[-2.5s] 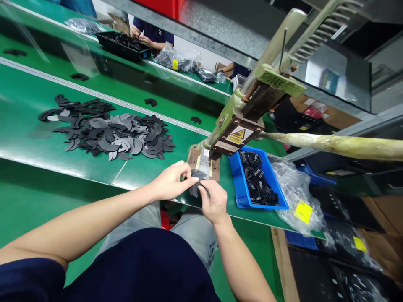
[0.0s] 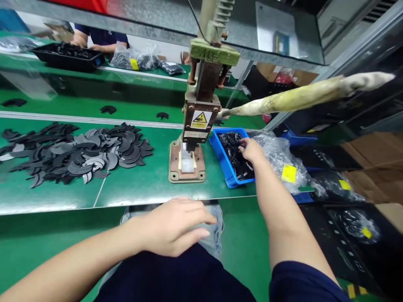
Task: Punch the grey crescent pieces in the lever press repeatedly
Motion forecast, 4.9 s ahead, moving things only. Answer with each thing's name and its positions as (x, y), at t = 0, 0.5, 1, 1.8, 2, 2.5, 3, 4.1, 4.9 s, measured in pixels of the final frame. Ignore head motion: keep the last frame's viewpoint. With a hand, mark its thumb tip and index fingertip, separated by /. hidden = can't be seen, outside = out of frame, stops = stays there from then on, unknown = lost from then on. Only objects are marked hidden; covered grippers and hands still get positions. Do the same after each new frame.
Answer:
tape-wrapped press lever: (302, 96) (302, 96) (302, 96) (302, 96) (293, 96) (242, 154) (232, 152) (233, 150) (233, 153)
black plastic clip: hidden hidden (184, 190) (177, 157) (184, 155) (187, 153) stops
grey crescent piece: hidden hidden hidden hidden hidden hidden hidden (122, 126) (174, 149)
left hand: (205, 235)/(216, 226) (183, 216)/(188, 213) (179, 195)/(184, 187) (173, 160)/(176, 158) (179, 154)/(183, 154) (181, 156)/(187, 156) (136, 129)/(137, 126) (123, 133)/(122, 129) (178, 145)/(173, 149)
right hand: (239, 148)/(240, 143) (241, 140)/(241, 138) (191, 194)/(186, 187) (240, 150)/(244, 132) (281, 100)/(310, 26) (234, 165)/(239, 175) (229, 171)/(230, 179) (232, 169)/(228, 179) (232, 173)/(229, 180)

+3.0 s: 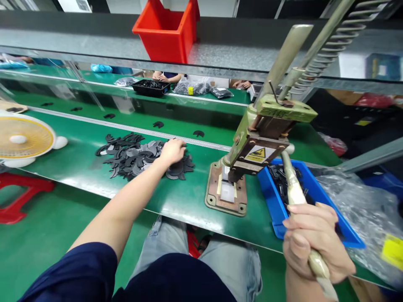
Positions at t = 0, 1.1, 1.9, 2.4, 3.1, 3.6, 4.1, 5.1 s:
grey crescent piece: hidden (173, 144) (216, 176) (223, 179) (228, 182) stops
grey crescent piece: hidden hidden hidden hidden hidden hidden (191, 132) (221, 177)
left hand: (185, 148)/(186, 146) (173, 149)/(173, 145) (222, 172)/(215, 175) (230, 180)/(222, 180) (227, 182)/(224, 181) (184, 141)/(175, 137) (193, 137)/(191, 139) (228, 180)/(216, 178)
right hand: (295, 231)/(292, 239) (303, 233)/(291, 241) (303, 238)/(292, 243) unknown

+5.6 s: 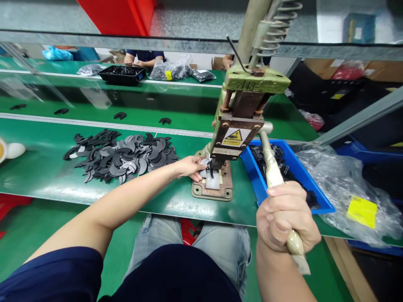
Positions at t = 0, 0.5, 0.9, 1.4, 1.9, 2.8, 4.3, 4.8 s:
tape-wrapped press lever: (276, 180) (274, 180) (273, 181) (271, 179) (377, 125) outside stops
black plastic clip: (213, 170) (213, 170) (213, 170) (213, 170) (206, 172) (200, 199) (261, 159) hidden
grey crescent piece: (212, 171) (212, 171) (212, 171) (212, 171) (203, 172) (196, 201) (257, 155) hidden
grey crescent piece: (204, 166) (203, 165) (204, 167) (204, 168) (196, 173) (186, 198) (251, 159) hidden
left hand: (210, 167)/(204, 167) (210, 167)/(207, 165) (209, 168)/(208, 166) (208, 167)/(208, 168) (202, 168)/(196, 172) (191, 195)/(185, 197) (176, 188)/(173, 194) (179, 194)/(173, 199)
right hand: (280, 216)/(270, 221) (277, 216)/(269, 221) (279, 216)/(270, 221) (279, 217)/(271, 221) (295, 149)/(360, 110) (195, 201)/(195, 200) (266, 155)/(265, 156) (287, 119)/(289, 120)

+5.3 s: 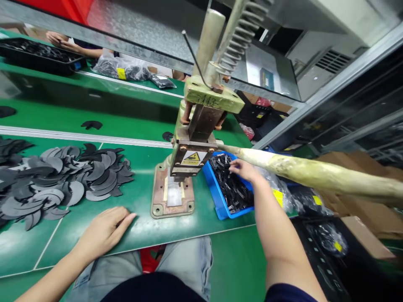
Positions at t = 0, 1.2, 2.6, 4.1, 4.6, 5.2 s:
tape-wrapped press lever: (302, 170) (302, 170) (302, 170) (230, 194) (227, 198) (226, 188)
black plastic clip: hidden (238, 184) (168, 235) (170, 182) (171, 183) (173, 182)
left hand: (133, 217)/(124, 226) (147, 221)/(145, 224) (163, 243)/(171, 232) (169, 183)/(173, 184) (169, 182)/(173, 182) (102, 141)/(98, 138)

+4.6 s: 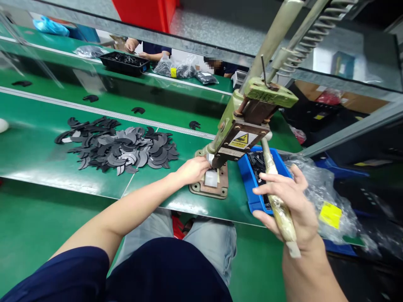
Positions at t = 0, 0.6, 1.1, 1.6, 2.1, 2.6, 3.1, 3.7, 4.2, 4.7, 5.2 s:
tape-wrapped press lever: (275, 185) (274, 179) stops
grey crescent piece: hidden hidden hidden (182, 137) (211, 165) (212, 165) (213, 168) stops
left hand: (209, 168)/(212, 169) (162, 127)/(158, 125) (161, 133)/(153, 123) (182, 141)/(178, 136) (214, 165)/(207, 166) (215, 167)/(211, 166) (170, 134)/(166, 130) (172, 144)/(168, 133) (175, 144)/(174, 138) unknown
right hand: (253, 209)/(262, 192) (267, 200)/(266, 208) stops

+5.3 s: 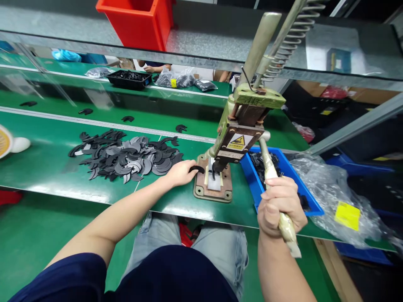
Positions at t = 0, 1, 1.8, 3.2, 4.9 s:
tape-wrapped press lever: (272, 176) (272, 177) (277, 178) (334, 140) (334, 140)
black plastic clip: (215, 171) (215, 171) (215, 171) (208, 191) hidden
grey crescent piece: (213, 172) (213, 172) (213, 172) (207, 191) hidden
grey crescent piece: (197, 169) (207, 168) (206, 171) (197, 189) hidden
left hand: (198, 171)/(198, 170) (211, 168)/(203, 170) (210, 171)/(205, 172) (203, 184)/(195, 183) (184, 188)/(186, 186)
right hand: (268, 202)/(267, 208) (270, 203)/(267, 208) (283, 196)/(277, 207) (207, 196)/(204, 194) (275, 129)/(275, 131)

